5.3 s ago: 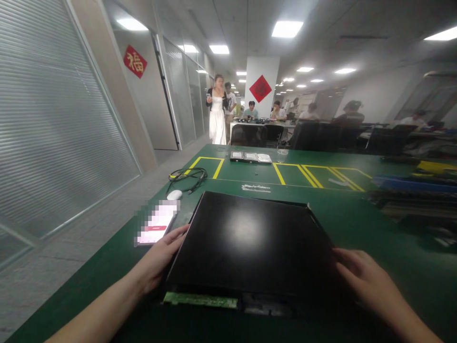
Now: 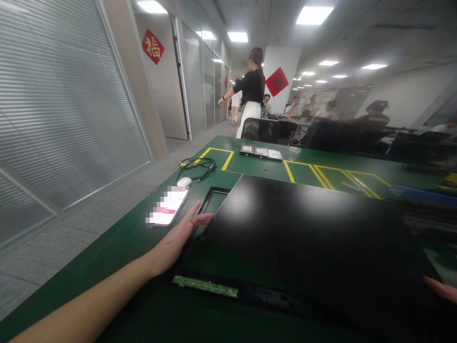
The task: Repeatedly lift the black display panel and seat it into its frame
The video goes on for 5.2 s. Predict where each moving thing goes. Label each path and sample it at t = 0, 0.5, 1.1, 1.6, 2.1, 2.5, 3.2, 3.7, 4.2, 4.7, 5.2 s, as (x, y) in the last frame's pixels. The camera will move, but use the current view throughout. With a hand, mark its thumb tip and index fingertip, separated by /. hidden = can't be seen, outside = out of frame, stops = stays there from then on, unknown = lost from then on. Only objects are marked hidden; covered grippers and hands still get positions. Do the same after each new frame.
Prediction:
black display panel: (308, 240) (288, 241) (251, 230) (254, 230) (247, 226) (247, 221) (253, 225) (253, 225) (255, 230) stops
left hand: (189, 219)/(199, 202) (196, 233)/(211, 213) (179, 218)/(191, 195) (183, 223)/(196, 199) (186, 223)/(191, 196) (188, 223)/(186, 201) (198, 228)/(200, 204) (200, 228)/(200, 204) (204, 231)/(206, 210) (207, 231)/(207, 211) (205, 222)/(204, 209)

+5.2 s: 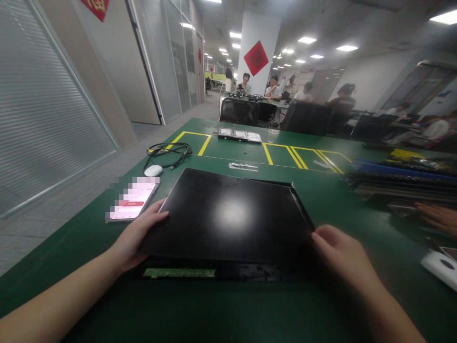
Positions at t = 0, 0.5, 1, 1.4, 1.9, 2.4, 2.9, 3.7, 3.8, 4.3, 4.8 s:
right hand: (312, 233)/(313, 241) (313, 233)/(315, 240) (314, 234)/(315, 241) (311, 235)/(310, 240) (308, 238)/(305, 236) (308, 237)/(304, 236) (310, 234)/(307, 235) stops

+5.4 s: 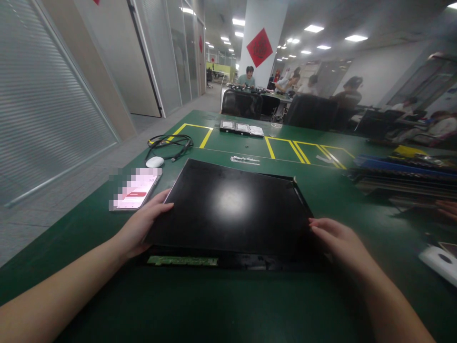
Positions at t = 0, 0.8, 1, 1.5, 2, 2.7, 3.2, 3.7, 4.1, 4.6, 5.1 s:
black display panel: (233, 204) (234, 203) (234, 203) (234, 204) (234, 203) (234, 203) (234, 203) (234, 203) (235, 204) (239, 208) (242, 207)
left hand: (179, 205)/(180, 188) (180, 203)/(178, 187) (180, 202)/(178, 186) (182, 205)/(179, 187) (180, 204)/(178, 188) (179, 202)/(179, 188) (179, 202)/(178, 188) (178, 200)/(177, 187) (176, 200)/(178, 186) (181, 213)/(179, 199) (180, 212)/(180, 199)

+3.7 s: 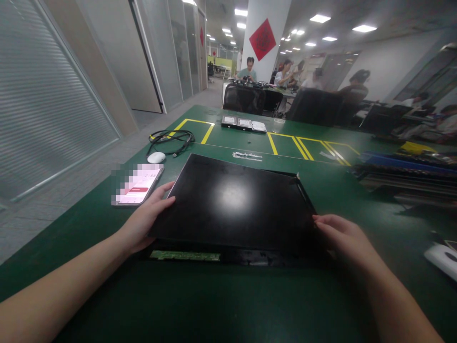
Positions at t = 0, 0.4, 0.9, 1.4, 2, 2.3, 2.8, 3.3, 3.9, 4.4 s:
black display panel: (236, 199) (237, 200) (242, 204) (244, 203) (243, 203) (243, 203) (242, 207) stops
left hand: (180, 195)/(179, 182) (178, 195)/(180, 181) (183, 209)/(181, 195) (182, 208)/(182, 195) (176, 237)/(192, 215) (171, 242)/(190, 218) (170, 242)/(193, 225) (167, 241)/(192, 226) (172, 207)/(177, 198) (170, 205)/(177, 198)
right hand: (316, 222)/(314, 225) (315, 222)/(314, 225) (317, 222)/(316, 224) (319, 221)/(318, 225) (313, 222)/(312, 223) (312, 223)/(310, 221) (305, 229)/(297, 222) (305, 227)/(296, 223) (315, 224)/(310, 214) (321, 230)/(307, 217)

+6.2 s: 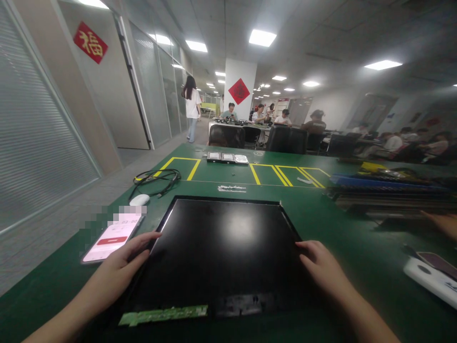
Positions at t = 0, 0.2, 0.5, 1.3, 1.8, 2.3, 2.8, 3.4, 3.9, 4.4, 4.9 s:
black display panel: (226, 245) (228, 242) (227, 241) (225, 244) (223, 242) (229, 237) (239, 239) (309, 227) (318, 228) (327, 229) (335, 230)
left hand: (151, 248)/(161, 237) (152, 243)/(158, 233) (153, 247)/(155, 232) (150, 265)/(167, 236) (158, 251)/(163, 231) (149, 253)/(154, 223) (140, 239)/(155, 219) (152, 238)/(149, 259) (168, 267)/(175, 262) (170, 276)/(181, 270) (170, 277)/(181, 270)
right hand: (303, 254)/(295, 246) (303, 254)/(295, 246) (303, 253)/(296, 246) (305, 252)/(297, 247) (305, 253)/(297, 245) (304, 241)/(301, 239) (325, 243)/(314, 242) (343, 270)/(352, 257) unknown

